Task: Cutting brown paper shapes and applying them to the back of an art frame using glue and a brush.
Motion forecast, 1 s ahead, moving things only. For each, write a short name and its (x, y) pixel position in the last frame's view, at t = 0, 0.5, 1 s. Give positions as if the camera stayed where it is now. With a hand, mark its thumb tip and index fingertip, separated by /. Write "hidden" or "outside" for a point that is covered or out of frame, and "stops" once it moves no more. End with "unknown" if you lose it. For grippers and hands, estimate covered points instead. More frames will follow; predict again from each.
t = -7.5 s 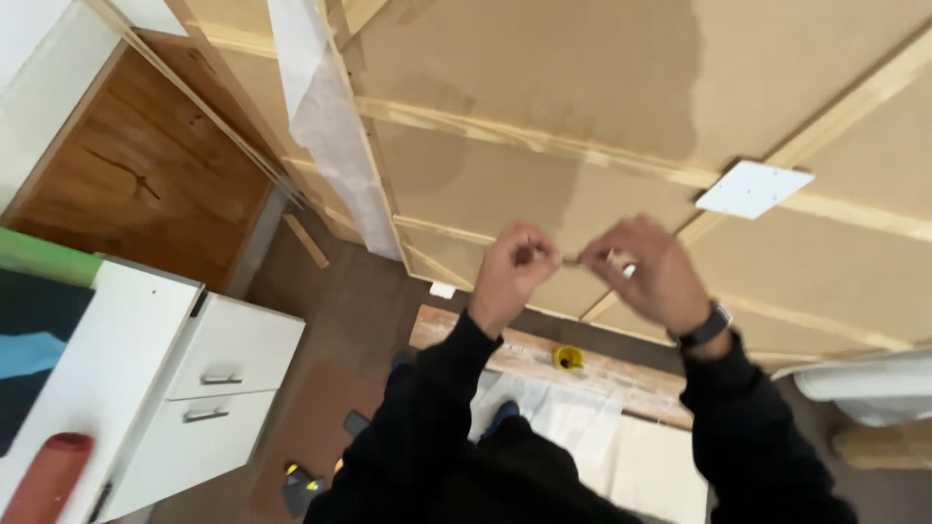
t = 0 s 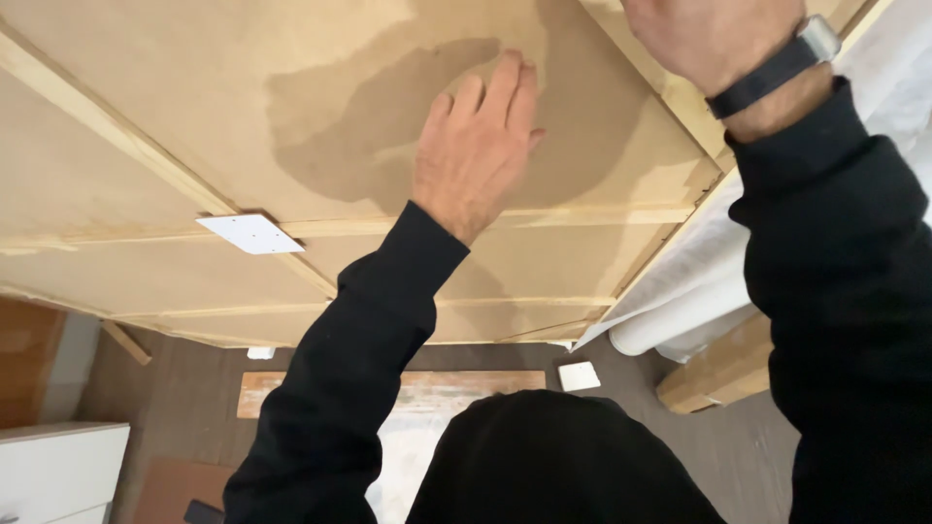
left hand: (531, 125)/(522, 59) (563, 144)/(551, 79) (554, 193)/(535, 137)

